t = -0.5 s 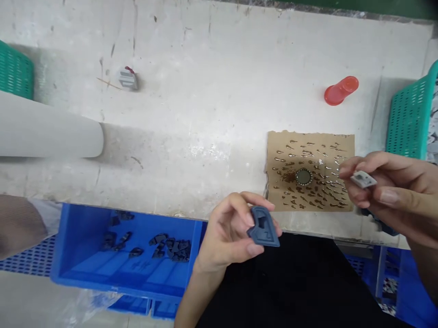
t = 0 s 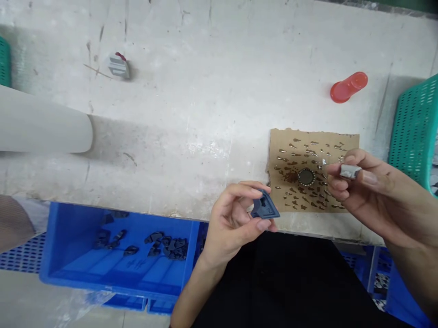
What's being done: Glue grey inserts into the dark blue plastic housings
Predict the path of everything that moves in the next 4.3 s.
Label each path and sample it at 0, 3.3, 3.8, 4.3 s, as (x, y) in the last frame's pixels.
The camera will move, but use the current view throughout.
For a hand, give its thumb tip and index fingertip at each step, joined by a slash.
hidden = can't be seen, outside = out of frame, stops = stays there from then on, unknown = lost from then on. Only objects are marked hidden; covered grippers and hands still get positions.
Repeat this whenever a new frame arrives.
dark blue plastic housing: (265, 207) outside stops
grey plastic insert: (350, 171) outside stops

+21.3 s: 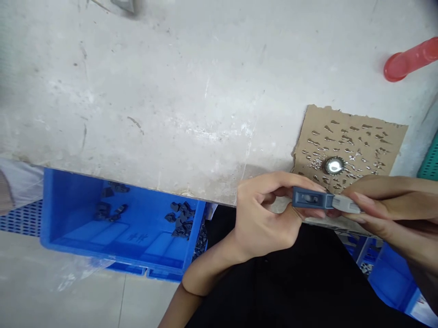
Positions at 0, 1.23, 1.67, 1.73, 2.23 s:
dark blue plastic housing: hidden hidden (172, 214) (176, 214) (288, 226)
left hand: (320, 208)/(327, 201) (186, 208)/(180, 201) (175, 214)/(173, 210) unknown
right hand: (374, 200)/(369, 180) outside outside outside outside

